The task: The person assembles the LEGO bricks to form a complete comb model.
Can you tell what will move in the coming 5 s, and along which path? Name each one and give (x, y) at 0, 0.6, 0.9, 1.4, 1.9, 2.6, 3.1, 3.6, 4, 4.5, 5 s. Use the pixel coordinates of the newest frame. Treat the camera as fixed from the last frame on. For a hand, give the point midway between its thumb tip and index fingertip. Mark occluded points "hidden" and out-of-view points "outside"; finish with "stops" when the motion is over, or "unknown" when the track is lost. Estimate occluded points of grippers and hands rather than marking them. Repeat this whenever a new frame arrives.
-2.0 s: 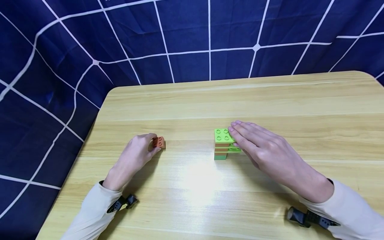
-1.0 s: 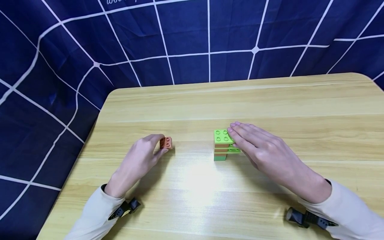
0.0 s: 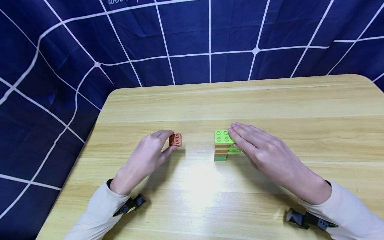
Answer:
orange-brown 2x2 brick: (175, 140) (181, 139) (187, 138) (199, 137) (213, 133) (217, 132) (221, 131) stops
left hand: (180, 141) (185, 140) (191, 139) (205, 138) (219, 137) (224, 134) (228, 132) stops

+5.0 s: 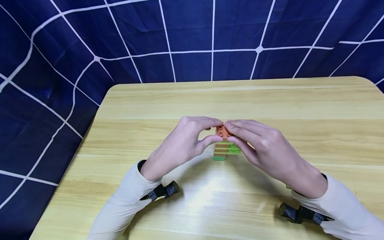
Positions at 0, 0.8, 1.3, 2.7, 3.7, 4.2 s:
lime green 2x4 plate: hidden hidden hidden (295, 178) (285, 164) (280, 150)
right hand: (233, 133) (233, 134) (231, 133) (312, 170) (297, 164) (293, 151)

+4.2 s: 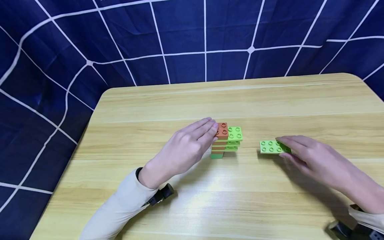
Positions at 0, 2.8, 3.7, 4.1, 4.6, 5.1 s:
lime green 2x4 plate: (275, 147) (266, 126) (259, 122) (253, 120) (241, 122) (234, 124)
left hand: (222, 133) (224, 133) (224, 133) (222, 129) (222, 126) (225, 124)
right hand: (287, 147) (277, 126) (271, 123) (265, 121) (252, 124) (245, 124)

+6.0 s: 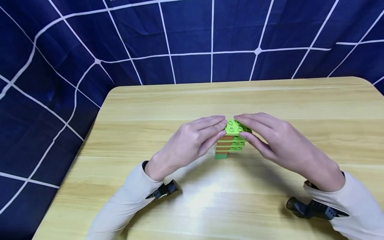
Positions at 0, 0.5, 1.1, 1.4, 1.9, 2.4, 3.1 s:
orange-brown 2x2 brick: (226, 137) (226, 137) (226, 137) (226, 135) (226, 123) (225, 118) hidden
lime green 2x4 plate: (235, 128) (234, 128) (233, 127) (234, 125) (233, 115) (231, 110) hidden
green and orange brick comb assembly: (227, 145) (227, 145) (227, 145) (228, 143) (228, 137) (227, 137) hidden
left hand: (231, 131) (230, 132) (230, 130) (231, 127) (230, 115) (229, 109) unknown

